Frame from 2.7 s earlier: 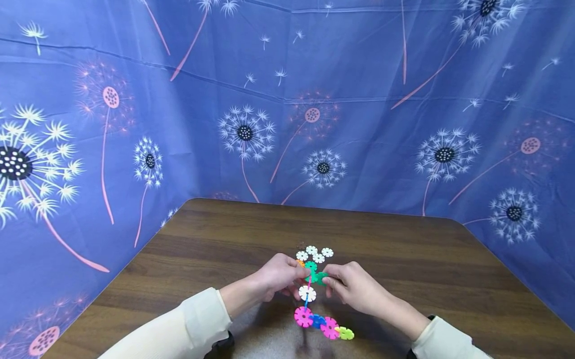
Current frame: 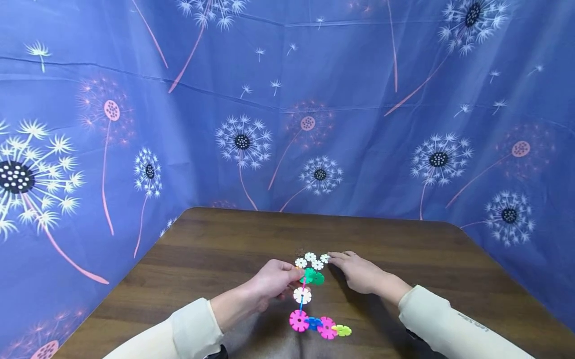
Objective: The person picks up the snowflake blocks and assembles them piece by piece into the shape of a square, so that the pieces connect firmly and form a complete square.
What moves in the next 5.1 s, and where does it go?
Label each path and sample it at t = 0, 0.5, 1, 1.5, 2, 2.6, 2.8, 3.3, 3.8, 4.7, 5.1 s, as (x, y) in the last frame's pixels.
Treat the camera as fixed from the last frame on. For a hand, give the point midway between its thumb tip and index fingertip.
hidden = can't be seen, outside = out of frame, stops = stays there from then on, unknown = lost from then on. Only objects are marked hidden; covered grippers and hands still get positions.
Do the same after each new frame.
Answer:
multicolored snowflake block chain: (303, 295) (307, 296) (305, 296) (301, 291) (302, 291) (304, 291) (305, 292) (299, 293) (288, 302) (282, 302) (281, 300)
green snowflake block: (318, 279) (323, 279) (322, 279) (316, 274) (317, 273) (318, 272) (318, 272) (313, 271) (299, 286) (291, 285) (291, 284)
white snowflake block: (325, 258) (331, 271) (335, 286) (328, 279) (331, 273) (327, 274) (327, 274) (322, 274) (311, 280) (305, 279) (304, 278)
left hand: (311, 283) (317, 281) (315, 281) (310, 277) (311, 277) (312, 274) (313, 274) (314, 270) (316, 278) (311, 278) (310, 278)
right hand: (344, 269) (346, 283) (342, 290) (331, 279) (334, 273) (333, 274) (334, 274) (327, 272) (317, 275) (324, 290) (329, 290)

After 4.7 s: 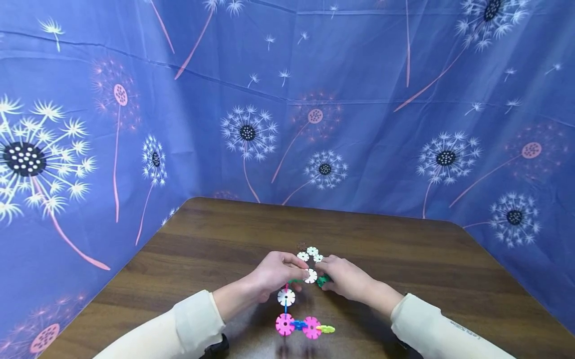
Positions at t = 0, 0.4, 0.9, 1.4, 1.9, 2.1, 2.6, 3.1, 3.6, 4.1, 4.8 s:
white snowflake block: (310, 276) (309, 274) (314, 273) (314, 275) (313, 275) (311, 276) (301, 282) stops
white snowflake block: (318, 258) (318, 258) (318, 258) (318, 258) (318, 258) (318, 258) (318, 258) (317, 257) (330, 274) (334, 280) (329, 283)
left hand: (315, 275) (314, 274) (319, 273) (320, 274) (320, 275) (320, 275) (313, 283) stops
right hand: (326, 287) (333, 287) (332, 278) (328, 280) (326, 279) (324, 278) (325, 277) (335, 270) (337, 280) (340, 285) (332, 289)

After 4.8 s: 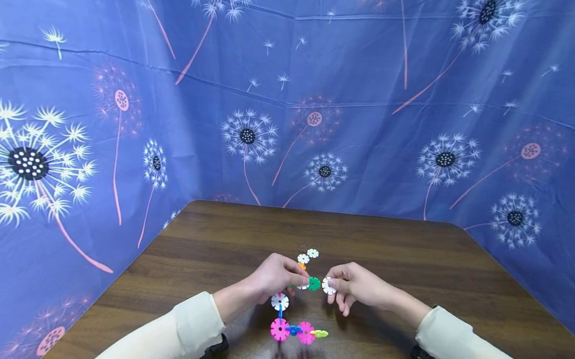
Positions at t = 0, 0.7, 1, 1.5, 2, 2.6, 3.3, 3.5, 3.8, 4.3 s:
multicolored snowflake block chain: (279, 301) (280, 298) (280, 299) (282, 300) (282, 299) (277, 303) (286, 305) (289, 305) (295, 307) (302, 316)
green snowflake block: hidden hidden hidden hidden hidden hidden (273, 284) (275, 284) (278, 286) (287, 292)
white snowflake block: (304, 286) (305, 284) (305, 286) (307, 285) (307, 285) (296, 282) (283, 278) (284, 278) (285, 279) (293, 286)
green snowflake block: (314, 284) (315, 281) (317, 285) (318, 284) (318, 283) (315, 278) (290, 264) (290, 263) (291, 263) (299, 267)
white snowflake block: (329, 285) (328, 287) (329, 290) (330, 289) (328, 289) (323, 286) (297, 264) (296, 263) (294, 262) (303, 267)
orange snowflake block: (302, 266) (302, 266) (302, 266) (302, 266) (302, 266) (302, 266) (302, 266) (299, 270) (317, 277) (334, 286)
left hand: (315, 286) (317, 282) (319, 285) (319, 283) (320, 284) (320, 284) (297, 269) (298, 269) (300, 269) (309, 272)
right hand: (332, 291) (334, 293) (334, 296) (333, 289) (331, 291) (327, 284) (324, 272) (321, 275) (331, 288) (340, 295)

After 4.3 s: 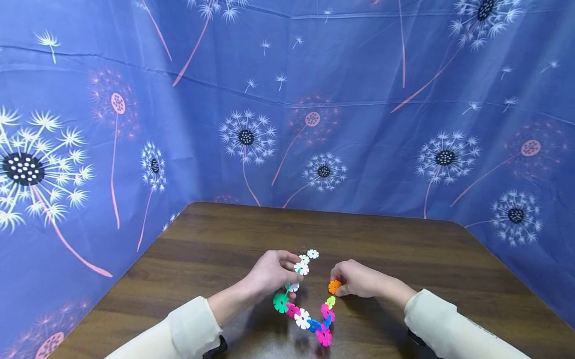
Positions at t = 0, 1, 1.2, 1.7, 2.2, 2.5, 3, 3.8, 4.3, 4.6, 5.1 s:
multicolored snowflake block chain: (303, 318) (311, 314) (312, 315) (314, 318) (319, 316) (321, 315) (321, 316) (245, 301) (250, 302) (261, 305) (282, 307)
green snowflake block: (287, 294) (293, 291) (293, 291) (297, 292) (298, 292) (300, 291) (300, 292) (233, 280) (238, 281) (248, 282) (267, 285)
white snowflake block: (293, 287) (299, 285) (299, 285) (301, 286) (303, 286) (304, 285) (305, 286) (243, 273) (249, 273) (259, 275) (275, 277)
green snowflake block: (298, 268) (301, 266) (302, 266) hidden hidden hidden hidden (253, 259) (258, 258) (267, 260) (280, 260)
white snowflake block: (303, 268) (305, 265) (306, 265) (308, 267) (306, 266) (308, 264) (308, 265) (257, 258) (262, 258) (271, 259) (285, 260)
orange snowflake block: (334, 287) (318, 272) (318, 273) (318, 273) (317, 271) (317, 270) (318, 268) (267, 263) (271, 262) (280, 264) (295, 264)
white snowflake block: (313, 254) (313, 254) (313, 254) (313, 254) (313, 254) (313, 254) (313, 254) (313, 254) (322, 262) (329, 273) (331, 266)
left hand: (309, 274) (314, 268) (314, 268) (317, 269) (316, 266) (317, 265) (317, 266) (261, 260) (267, 260) (277, 261) (290, 261)
right hand: (340, 296) (324, 275) (323, 276) (322, 277) (321, 276) (321, 273) (321, 273) (332, 259) (333, 272) (336, 280) (332, 270)

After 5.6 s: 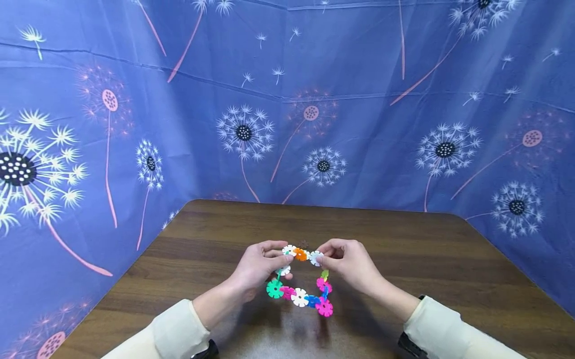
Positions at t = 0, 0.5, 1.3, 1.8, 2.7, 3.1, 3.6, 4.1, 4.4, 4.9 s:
multicolored snowflake block chain: (299, 297) (302, 296) (306, 300) (309, 305) (313, 309) (315, 316) (303, 309) (299, 309) (300, 309) (304, 313)
green snowflake block: (279, 278) (281, 277) (284, 280) (286, 285) (290, 291) (289, 299) (276, 294) (273, 294) (273, 295) (277, 297)
white snowflake block: (284, 270) (286, 269) (289, 272) (291, 276) (292, 279) (290, 288) (278, 284) (275, 285) (276, 286) (280, 286)
orange snowflake block: (300, 254) (302, 253) (305, 254) (305, 255) (306, 258) (302, 261) (290, 259) (287, 260) (288, 261) (293, 264)
white snowflake block: (316, 258) (315, 257) (316, 260) (316, 261) (317, 262) (315, 266) (302, 260) (300, 262) (300, 262) (305, 264)
white snowflake block: (306, 254) (306, 254) (306, 254) (306, 254) (306, 254) (306, 254) (306, 254) (311, 257) (328, 266) (335, 270)
left hand: (297, 251) (297, 249) (301, 252) (303, 255) (306, 256) (314, 267) (301, 261) (299, 261) (300, 262) (305, 264)
right hand: (321, 261) (320, 258) (321, 260) (321, 261) (320, 260) (315, 264) (331, 258) (318, 265) (328, 273) (340, 273)

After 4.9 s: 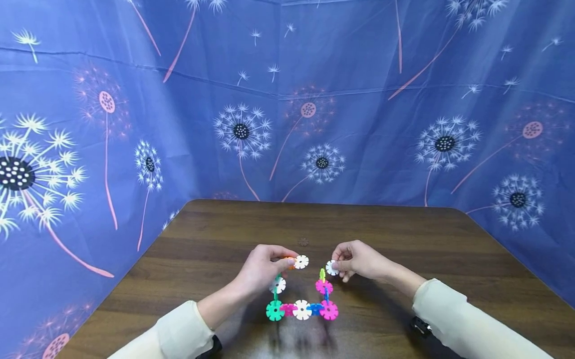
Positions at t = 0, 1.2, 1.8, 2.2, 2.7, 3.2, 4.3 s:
multicolored snowflake block chain: (302, 310) (307, 310) (306, 308) (306, 311) (295, 307) (293, 311) (290, 312)
green snowflake block: (276, 295) (279, 294) (278, 294) (279, 295) (269, 293) (265, 297) (262, 297)
white snowflake block: (279, 284) (281, 285) (280, 284) (281, 286) (275, 284) (265, 289) (262, 289)
orange snowflake block: (291, 262) (294, 268) (292, 267) (292, 268) (286, 256) (278, 273) (276, 273)
white snowflake block: (301, 262) (304, 263) (302, 262) (303, 263) (297, 265) (290, 266) (287, 267)
white snowflake block: (332, 267) (315, 261) (313, 263) (312, 264) (307, 262) (298, 263) (295, 264)
brown snowflake block: (304, 241) (304, 241) (304, 241) (304, 241) (304, 241) (304, 241) (325, 261)
left hand: (302, 262) (306, 263) (304, 264) (305, 264) (316, 263) (302, 265) (299, 265)
right hand: (338, 270) (321, 263) (319, 266) (317, 267) (312, 263) (321, 244) (332, 261)

